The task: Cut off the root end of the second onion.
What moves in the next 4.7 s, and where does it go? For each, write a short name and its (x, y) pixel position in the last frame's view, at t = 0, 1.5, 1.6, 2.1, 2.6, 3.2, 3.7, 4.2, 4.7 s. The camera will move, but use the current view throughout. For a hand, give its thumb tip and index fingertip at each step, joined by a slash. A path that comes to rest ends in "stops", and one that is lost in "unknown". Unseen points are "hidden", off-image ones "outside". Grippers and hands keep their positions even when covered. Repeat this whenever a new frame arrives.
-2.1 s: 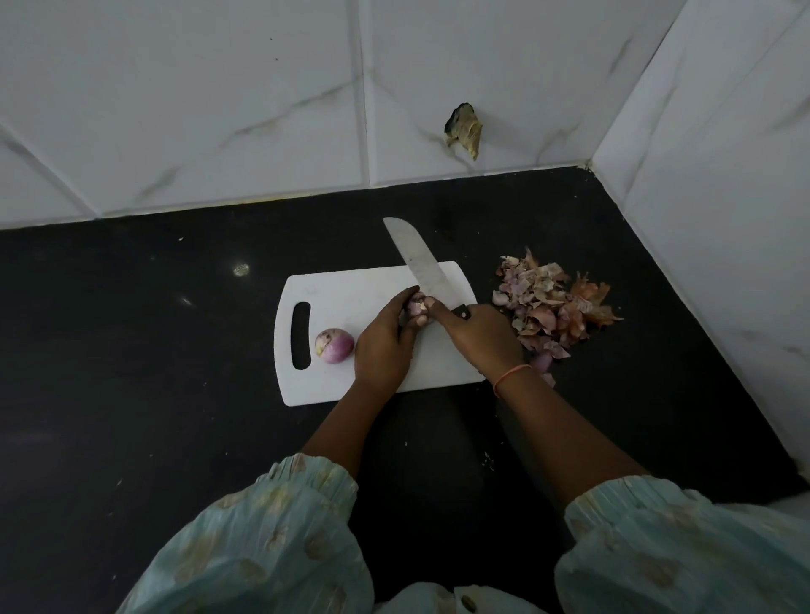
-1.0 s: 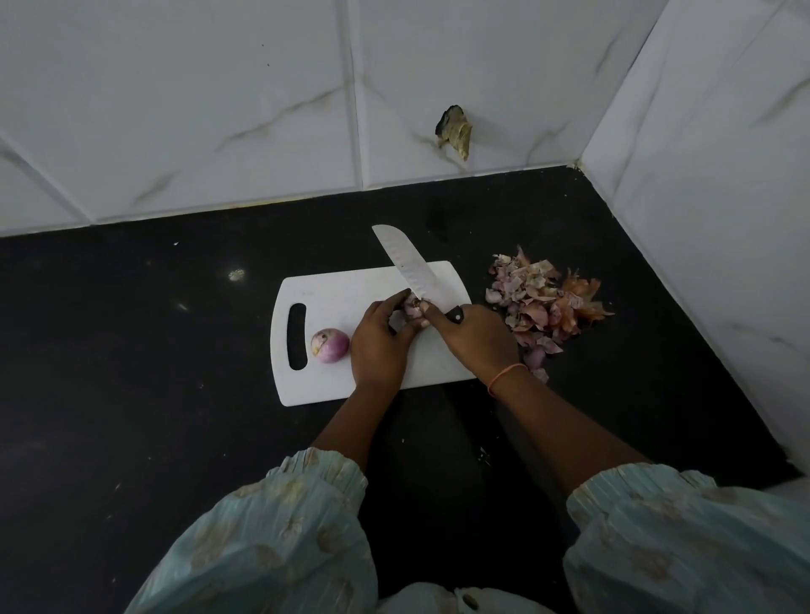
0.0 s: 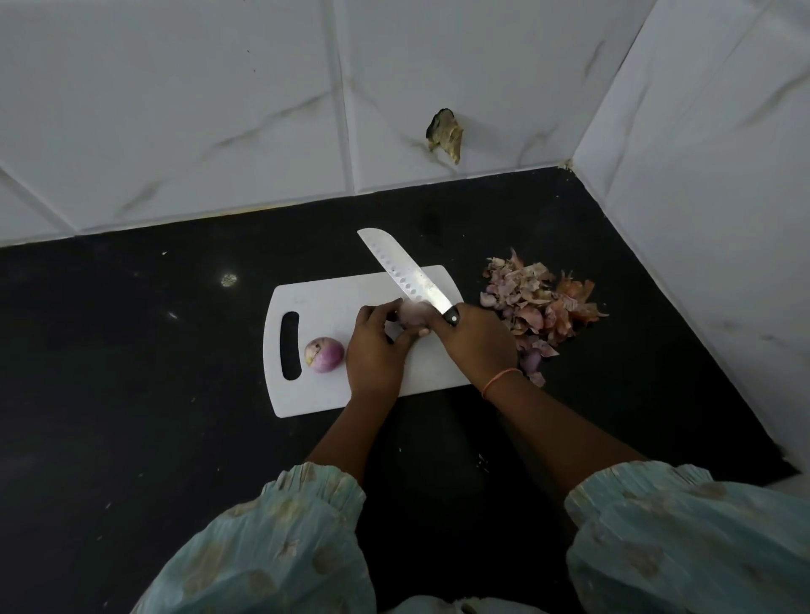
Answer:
left hand: (422, 325)/(403, 300) (420, 318)/(399, 304) (413, 313)/(397, 307) (418, 316)/(397, 307) (418, 326)/(395, 293) (406, 315)/(393, 300) (413, 311)/(393, 301) (411, 312)/(397, 293) (402, 307)/(395, 298)
right hand: (424, 304)/(451, 336) (415, 301)/(447, 320) (407, 307)/(446, 316) (411, 297)/(438, 324) (405, 308)/(444, 313) (403, 303)/(431, 320) (404, 298)/(432, 326) (402, 301)/(437, 322) (400, 306)/(435, 322)

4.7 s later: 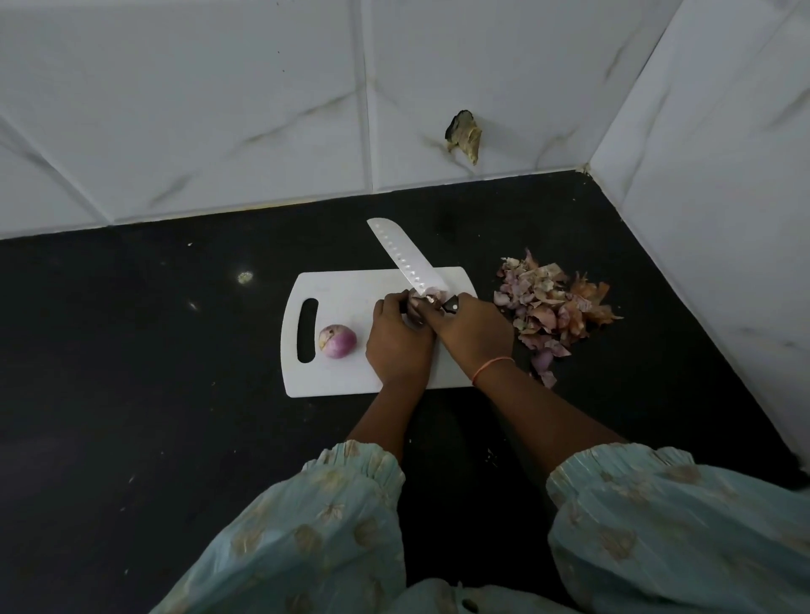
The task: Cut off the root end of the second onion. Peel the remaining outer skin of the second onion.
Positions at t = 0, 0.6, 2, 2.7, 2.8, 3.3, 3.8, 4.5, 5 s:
black-handled kitchen knife: (423, 275) (426, 278) (560, 245) (428, 323) stops
small red onion: (416, 309) (420, 305) (422, 300) (426, 268) (425, 264) (440, 231) (457, 237) (470, 242) (458, 230)
left hand: (417, 302)/(409, 294) (430, 305)/(410, 304) (425, 327)/(416, 271) (442, 296)/(423, 244) (445, 292)/(423, 237) (460, 257)/(438, 193) (473, 280)/(449, 205) (478, 277)/(461, 193) (446, 228)/(451, 206)
right hand: (415, 300)/(448, 318) (419, 291)/(439, 329) (552, 281)/(558, 279) (435, 343)/(442, 320) (440, 316)/(448, 299) (456, 241)/(467, 208) (524, 228)/(516, 217) (488, 237)/(487, 202) (498, 229)/(497, 217)

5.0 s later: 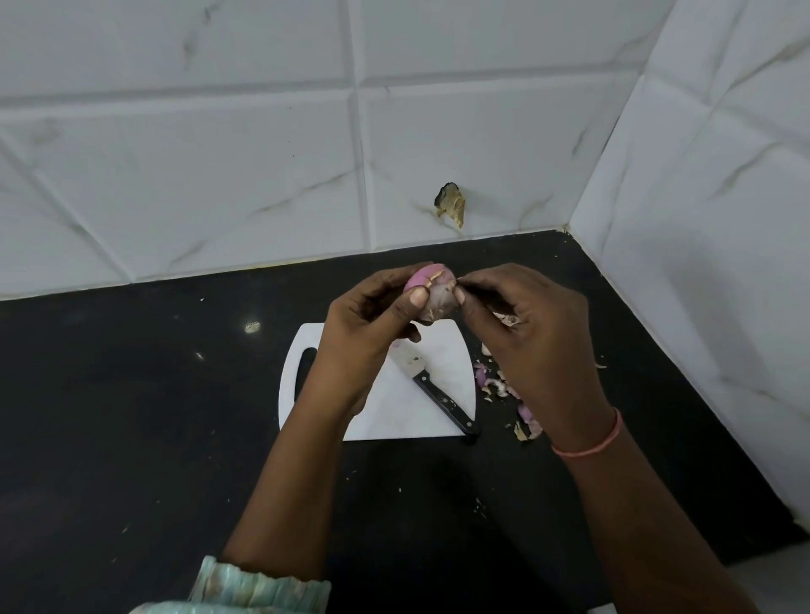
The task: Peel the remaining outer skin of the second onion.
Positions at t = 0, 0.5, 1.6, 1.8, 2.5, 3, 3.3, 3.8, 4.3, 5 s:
small red onion: (432, 291) (438, 309) (415, 288) (416, 294) (411, 301) (420, 305) (428, 308) (425, 313) (420, 309) (424, 316)
piece of onion skin: hidden hidden hidden hidden hidden (450, 284) (451, 268) (449, 273) (450, 281) (482, 288)
left hand: (419, 290)/(427, 270) (416, 288)/(444, 282) (416, 302)/(406, 257) (404, 283)/(417, 256) (409, 305)/(411, 266) (409, 312)/(414, 277) (419, 317)/(421, 286) (417, 280)/(457, 313) (417, 295)/(434, 294) (410, 294)/(441, 304)
right hand: (465, 290)/(464, 280) (478, 286)/(481, 288) (439, 297)/(443, 260) (444, 294)/(441, 271) (443, 291)/(443, 289) (474, 275)/(463, 271) (467, 272)/(462, 257) (456, 268)/(464, 264) (435, 305)/(439, 290) (488, 284)/(476, 290)

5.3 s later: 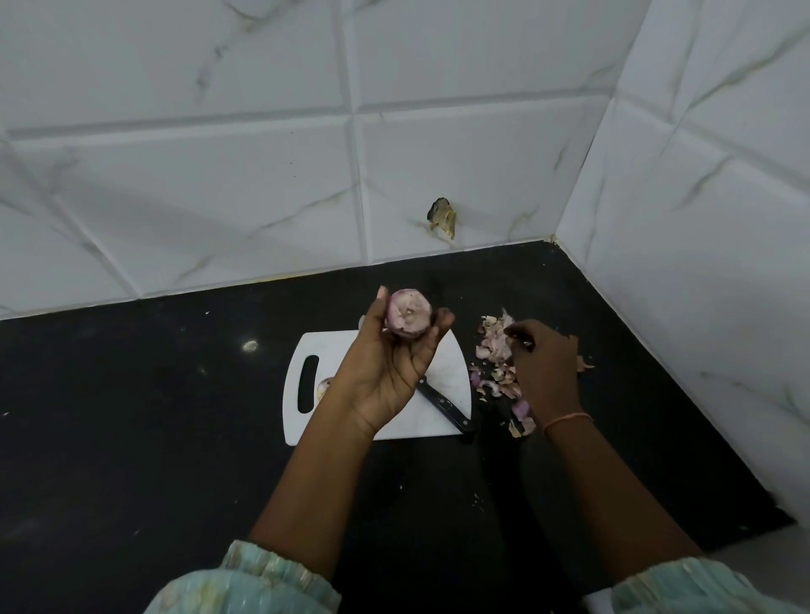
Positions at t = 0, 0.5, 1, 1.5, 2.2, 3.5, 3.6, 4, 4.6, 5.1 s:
small red onion: (409, 313) (399, 310) (394, 310) (393, 316) (385, 314) (397, 308) (393, 308) (390, 309) (395, 315) (399, 311)
left hand: (391, 289)/(433, 307) (388, 282)/(419, 287) (361, 278)/(409, 289) (375, 279)/(401, 301) (356, 274)/(403, 299) (380, 294)/(412, 294) (380, 293)/(417, 296) (370, 279)/(418, 299) (388, 291)/(413, 319) (370, 276)/(423, 314)
right hand: (518, 340)/(511, 327) (416, 316)/(424, 299) (415, 311)/(417, 289) (414, 311)/(416, 310) (493, 309)/(492, 289) (420, 292)/(421, 288) (426, 289)/(426, 283) (434, 277)/(418, 286) (413, 288)/(395, 289) (376, 329)/(386, 294)

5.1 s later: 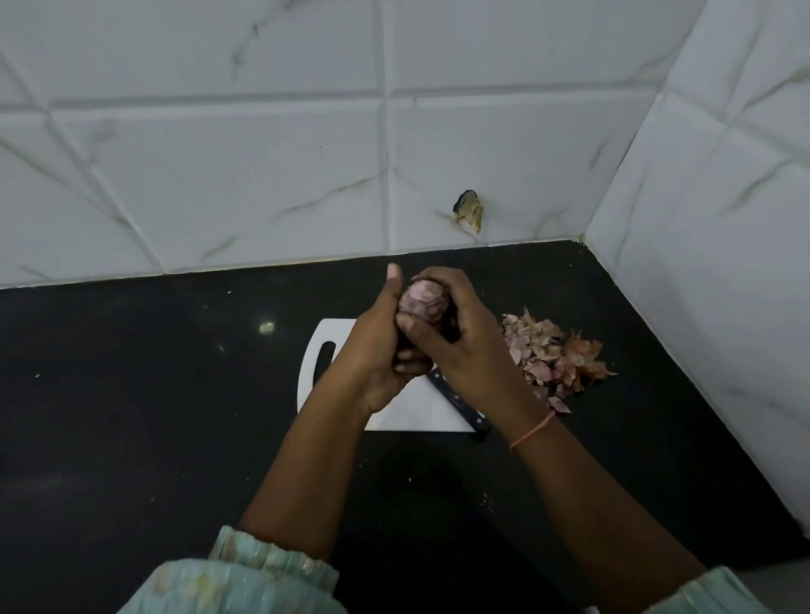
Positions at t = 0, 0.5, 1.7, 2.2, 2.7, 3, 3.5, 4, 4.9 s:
small red onion: (423, 303) (410, 299) (426, 297) (428, 291) (424, 305) (424, 309) (419, 319) (423, 319) (438, 308)
left hand: (395, 266)/(446, 308) (392, 264)/(435, 306) (399, 268)/(449, 284) (409, 287)/(453, 280) (413, 282)/(460, 270) (412, 279)/(461, 275) (413, 275)/(451, 304) (418, 290)/(438, 307) (429, 315)/(457, 270)
right hand: (399, 320)/(411, 284) (443, 273)/(424, 285) (448, 276)/(448, 273) (478, 281)/(462, 266) (430, 303)/(446, 279) (451, 290)/(450, 284) (440, 315)/(437, 308) (438, 318)/(446, 310) (470, 321)/(476, 273)

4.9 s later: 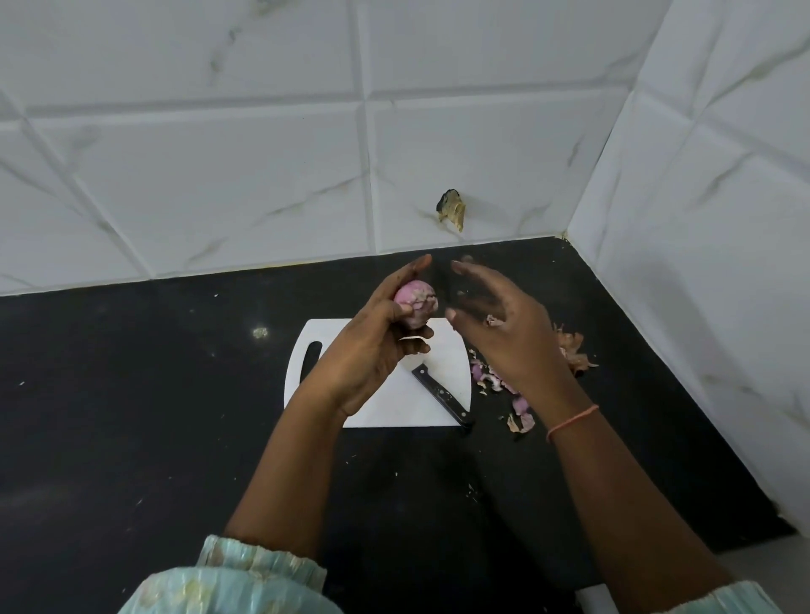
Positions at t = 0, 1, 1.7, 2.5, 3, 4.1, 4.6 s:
small red onion: (415, 303) (317, 393) (336, 377) (335, 374) (336, 373) (333, 379) (330, 379)
small red onion: hidden (335, 374) (343, 343) stops
left hand: (406, 310)/(432, 265) (340, 412)/(314, 375) (356, 394)/(329, 360) (355, 386)/(327, 368) (354, 388)/(324, 362) (344, 391)/(326, 379) (342, 388)/(324, 381)
right hand: (447, 314)/(451, 268) (372, 393)/(375, 360) (347, 358)/(335, 330) (363, 372)/(366, 370) (420, 362)/(429, 352) (346, 381)/(346, 381) (346, 372)/(346, 373)

